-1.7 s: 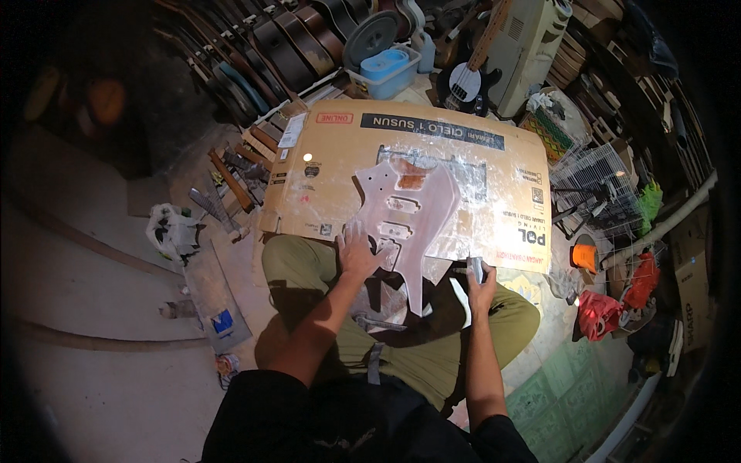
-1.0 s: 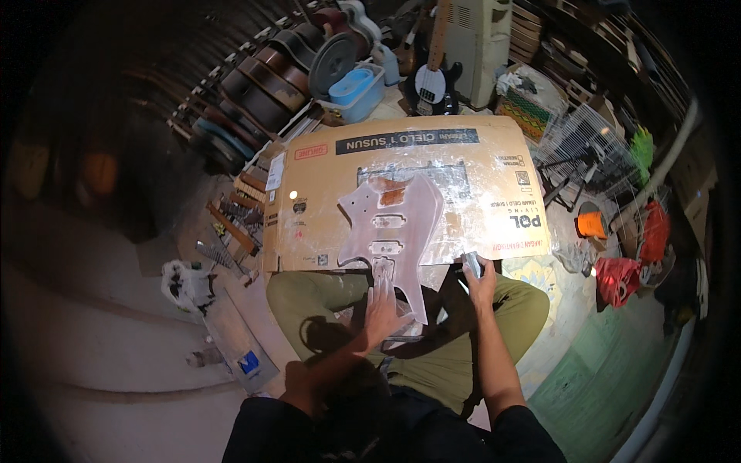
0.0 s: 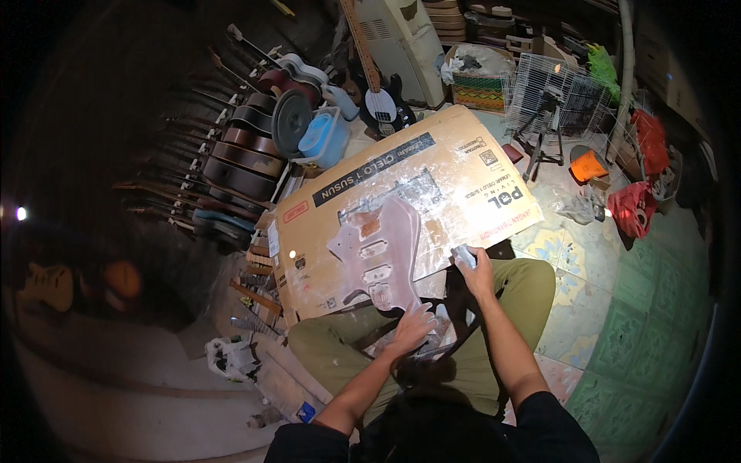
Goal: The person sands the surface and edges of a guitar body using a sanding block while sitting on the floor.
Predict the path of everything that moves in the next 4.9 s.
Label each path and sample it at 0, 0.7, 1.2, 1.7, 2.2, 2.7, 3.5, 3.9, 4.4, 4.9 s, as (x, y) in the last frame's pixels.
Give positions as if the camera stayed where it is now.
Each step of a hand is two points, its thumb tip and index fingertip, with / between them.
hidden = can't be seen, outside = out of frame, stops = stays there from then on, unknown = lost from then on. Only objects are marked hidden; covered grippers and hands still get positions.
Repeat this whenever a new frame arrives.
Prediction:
unfinished wooden guitar body: (380, 252) (336, 222) (331, 212) (312, 234) (311, 240) (307, 239) stops
left hand: (426, 334)/(433, 322) (333, 232)/(323, 227) (290, 198)/(267, 193) (256, 245)/(247, 243) (258, 259)/(252, 254) (260, 262)/(252, 258) (260, 256)/(255, 251) (263, 254)/(253, 248) (271, 249)/(243, 251) (251, 261)/(240, 266)

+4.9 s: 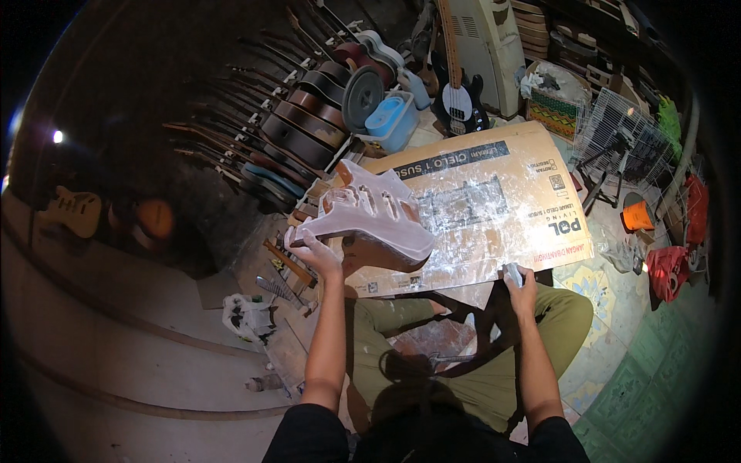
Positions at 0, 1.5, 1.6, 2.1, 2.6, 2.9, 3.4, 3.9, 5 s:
unfinished wooden guitar body: (368, 214) (413, 238) (413, 244) (417, 250) (414, 255) (422, 254) (425, 260) (433, 259) (435, 249)
gray sanding block: (514, 275) (515, 277) (503, 263) (497, 233) (478, 248) (501, 240) (497, 248) (480, 262) (477, 250)
left hand: (306, 228)/(292, 229) (351, 229)/(346, 232) (374, 243)/(359, 238) (396, 282)/(387, 280) (419, 315)/(408, 305) (423, 320)/(412, 310) (421, 319)/(411, 311) (420, 320)/(412, 312) (407, 312)/(398, 302)
right hand: (509, 277)/(518, 269) (511, 277)/(520, 264) (505, 258)/(506, 246) (490, 237)/(499, 215) (478, 261)/(482, 239) (495, 257)/(505, 237) (498, 255)/(506, 238) (487, 264)/(497, 247) (476, 257)/(488, 237)

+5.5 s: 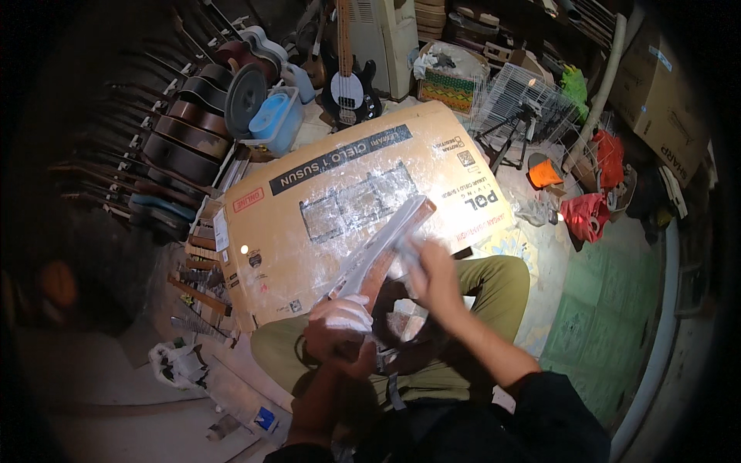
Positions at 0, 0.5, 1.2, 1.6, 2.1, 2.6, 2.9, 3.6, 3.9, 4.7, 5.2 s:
gray sanding block: (406, 252) (441, 217) (442, 219) (411, 267) (442, 215) (399, 271) (411, 266) (400, 274) (401, 274) (448, 215) (400, 273)
left hand: (371, 342)/(357, 333) (374, 342)/(363, 335) (385, 345)/(376, 339) (385, 349)/(376, 342) (383, 347)/(373, 341) (384, 345)/(374, 338) (384, 347)/(373, 341) (381, 349)/(369, 344) stops
right hand: (417, 253)/(417, 232) (430, 236)/(435, 217) (437, 235)/(443, 218) (421, 261)/(427, 242) (433, 237)/(439, 219) (413, 268)/(417, 246) (422, 263)/(424, 239) (407, 293)/(408, 269) (414, 273)/(416, 250) (440, 236)/(445, 217) (414, 277)/(415, 255)

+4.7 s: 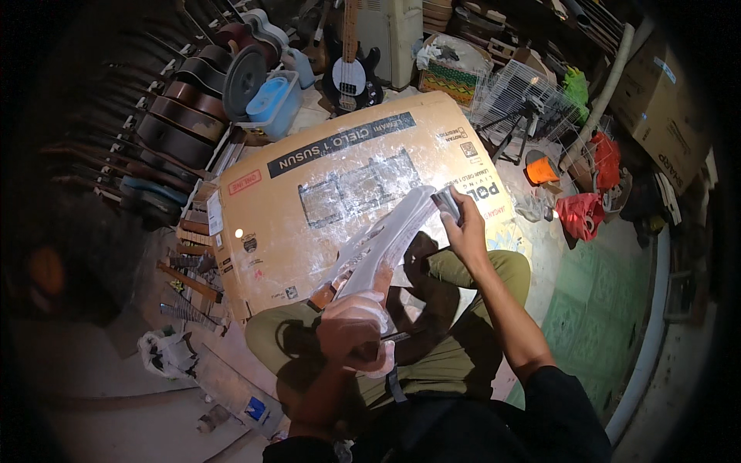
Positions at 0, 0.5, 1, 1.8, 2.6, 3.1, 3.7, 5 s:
unfinished wooden guitar body: (374, 255) (369, 253) (374, 253) (366, 259) (365, 265) (370, 252) (374, 245) (385, 240)
gray sanding block: (447, 205) (399, 262) (443, 211) (399, 249) (421, 217) (423, 211) (416, 229) (439, 204)
left hand: (383, 341)/(375, 335) (381, 340)/(373, 333) (380, 337)/(378, 335) (390, 342)/(380, 336) (392, 340)/(379, 337) (384, 330)/(374, 320) (375, 328)/(360, 315) (374, 333)/(355, 316)
right hand: (439, 226)/(443, 207) (412, 266)/(415, 244) (437, 229)/(443, 212) (418, 256)/(408, 228) (431, 242)/(421, 212) (421, 233)/(422, 210) (419, 241)/(421, 218) (430, 225)/(432, 203)

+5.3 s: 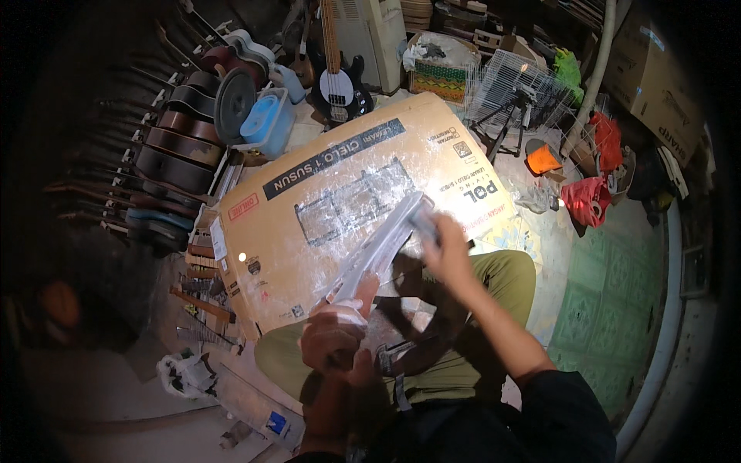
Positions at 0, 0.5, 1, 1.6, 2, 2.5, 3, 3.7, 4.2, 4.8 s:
unfinished wooden guitar body: (369, 260) (363, 261) (363, 261) (365, 264) (364, 264) (367, 267) (380, 271) (374, 272) (367, 270) (357, 269)
gray sanding block: (423, 223) (388, 270) (428, 212) (424, 225) (422, 227) (417, 245) (465, 231) (428, 244) (431, 250) (431, 250)
small piece of sandpaper: hidden hidden hidden hidden hidden hidden hidden (424, 230) (440, 227) (379, 265)
left hand: (364, 348)/(351, 338) (371, 345)/(355, 339) (364, 350)/(347, 339) (365, 350)/(351, 343) (373, 347)/(359, 343) (380, 357)/(361, 345) (353, 349)/(337, 337) (335, 341)/(318, 328) (334, 335)/(317, 322) (345, 342)/(321, 326)
right hand: (421, 248)/(420, 225) (408, 264)/(403, 239) (427, 227)/(429, 207) (425, 243)/(423, 222) (428, 239)/(429, 216) (423, 248)/(418, 229) (464, 221)/(446, 221) (422, 243)/(427, 236) (440, 236)/(433, 219) (403, 269)/(384, 252)

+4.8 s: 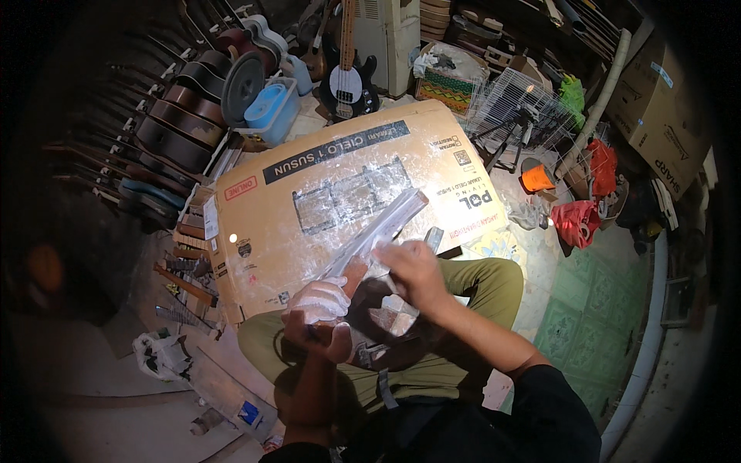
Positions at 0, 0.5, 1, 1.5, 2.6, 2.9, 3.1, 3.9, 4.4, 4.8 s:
small piece of sandpaper: (381, 253) (401, 231) (424, 213) (381, 263) (429, 204) (423, 204) (421, 211) (394, 237) (427, 204) (404, 231)
left hand: (343, 324)/(321, 304) (359, 322)/(347, 310) (369, 332)/(359, 320) (372, 329)/(357, 318) (367, 325)/(353, 310) (367, 325)/(352, 309) (368, 323)/(354, 308) (362, 324)/(345, 308) (373, 325)/(357, 309) (374, 326)/(356, 310)
right hand: (403, 260)/(387, 240) (410, 252)/(399, 229) (425, 247)/(413, 226) (404, 273)/(389, 255) (436, 226)/(426, 208) (422, 236)/(411, 218) (426, 237)/(414, 217) (412, 250)/(397, 232) (425, 240)/(416, 222) (416, 256)/(403, 236)

